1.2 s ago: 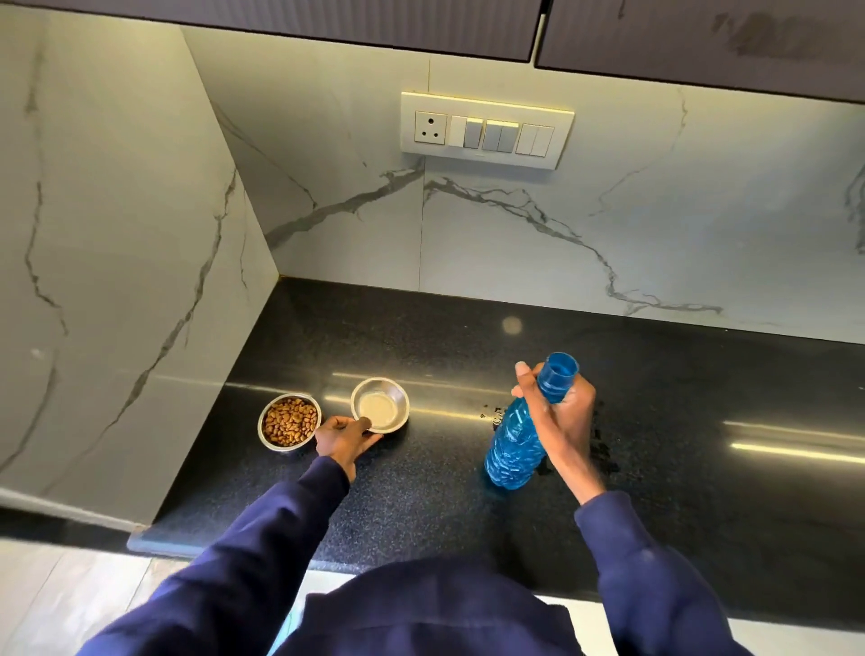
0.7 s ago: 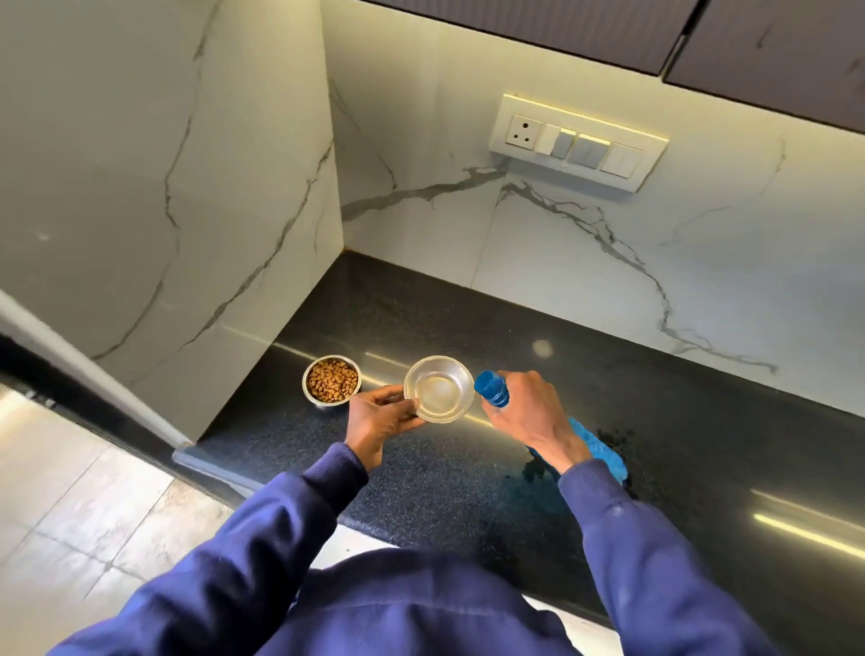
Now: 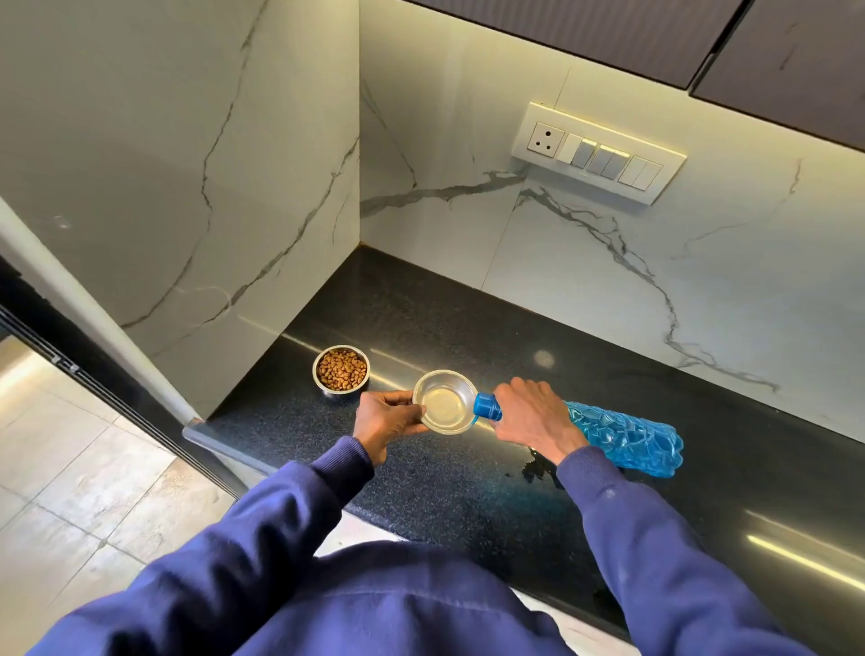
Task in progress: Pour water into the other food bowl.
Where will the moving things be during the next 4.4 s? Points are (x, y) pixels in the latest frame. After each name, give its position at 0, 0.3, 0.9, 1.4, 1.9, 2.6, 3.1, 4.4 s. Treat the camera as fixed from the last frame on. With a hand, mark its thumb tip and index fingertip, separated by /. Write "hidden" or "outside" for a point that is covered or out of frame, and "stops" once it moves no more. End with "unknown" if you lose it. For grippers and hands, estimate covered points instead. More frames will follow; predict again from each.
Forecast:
small steel water bowl: (445, 402) (447, 402) (447, 401) (448, 400) (449, 400) (453, 401) (453, 397) (439, 376)
blue plastic water bottle: (584, 430) (588, 427) (590, 423) (591, 421) (592, 420) (566, 425) (569, 401) (576, 412)
left hand: (424, 415)/(421, 404) (426, 416)/(423, 405) (426, 414)/(424, 403) (428, 413)/(427, 402) (428, 413)/(426, 402) (431, 415)/(428, 404) (433, 412)/(428, 402) (360, 402)/(359, 400)
right hand: (494, 417)/(502, 402) (500, 416)/(504, 399) (499, 412)/(502, 393) (499, 412)/(503, 392) (499, 411)/(503, 391) (495, 395)/(511, 396) (571, 353)/(577, 367) (542, 438)/(550, 451)

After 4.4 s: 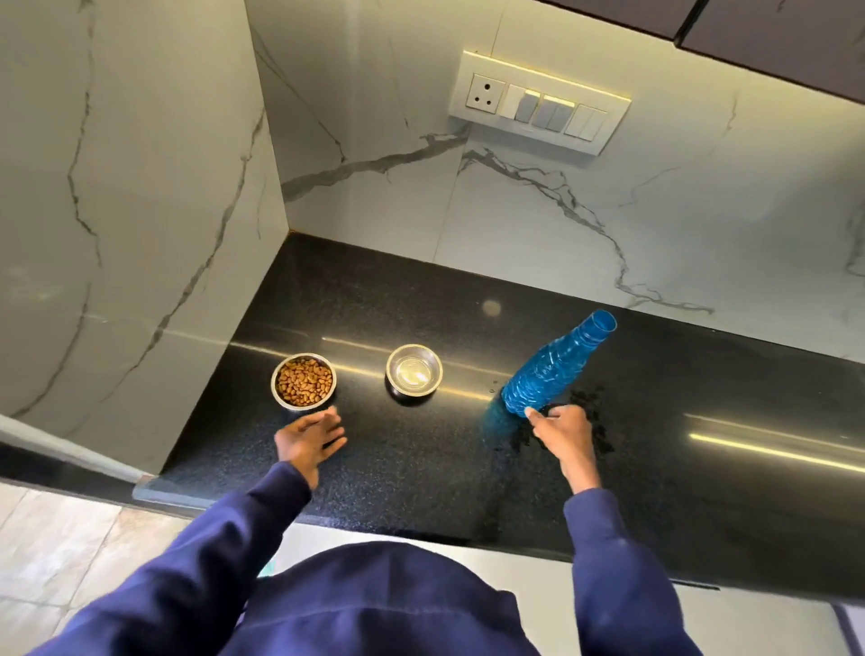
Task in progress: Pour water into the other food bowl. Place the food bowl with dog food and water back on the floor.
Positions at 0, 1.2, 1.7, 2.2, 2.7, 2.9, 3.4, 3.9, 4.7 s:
small steel water bowl: (414, 371) (396, 389) (287, 508) (118, 655) (161, 622) (196, 612) (248, 585) (247, 579) (244, 578)
steel bowl of dog food: (304, 383) (285, 413) (149, 612) outside outside outside (225, 646) (229, 634) (228, 629)
left hand: (335, 416)/(333, 413) (264, 436)/(262, 430) outside/(129, 650) outside outside outside outside (235, 647)/(229, 655) (232, 644)/outside
right hand: (527, 412)/(536, 422) (423, 392)/(421, 387) (321, 489)/(314, 497) (160, 617)/(156, 625) (180, 600)/(188, 594) (210, 591)/(217, 588) (261, 571)/(263, 570) (259, 568)/(263, 564) (258, 565)/(258, 553)

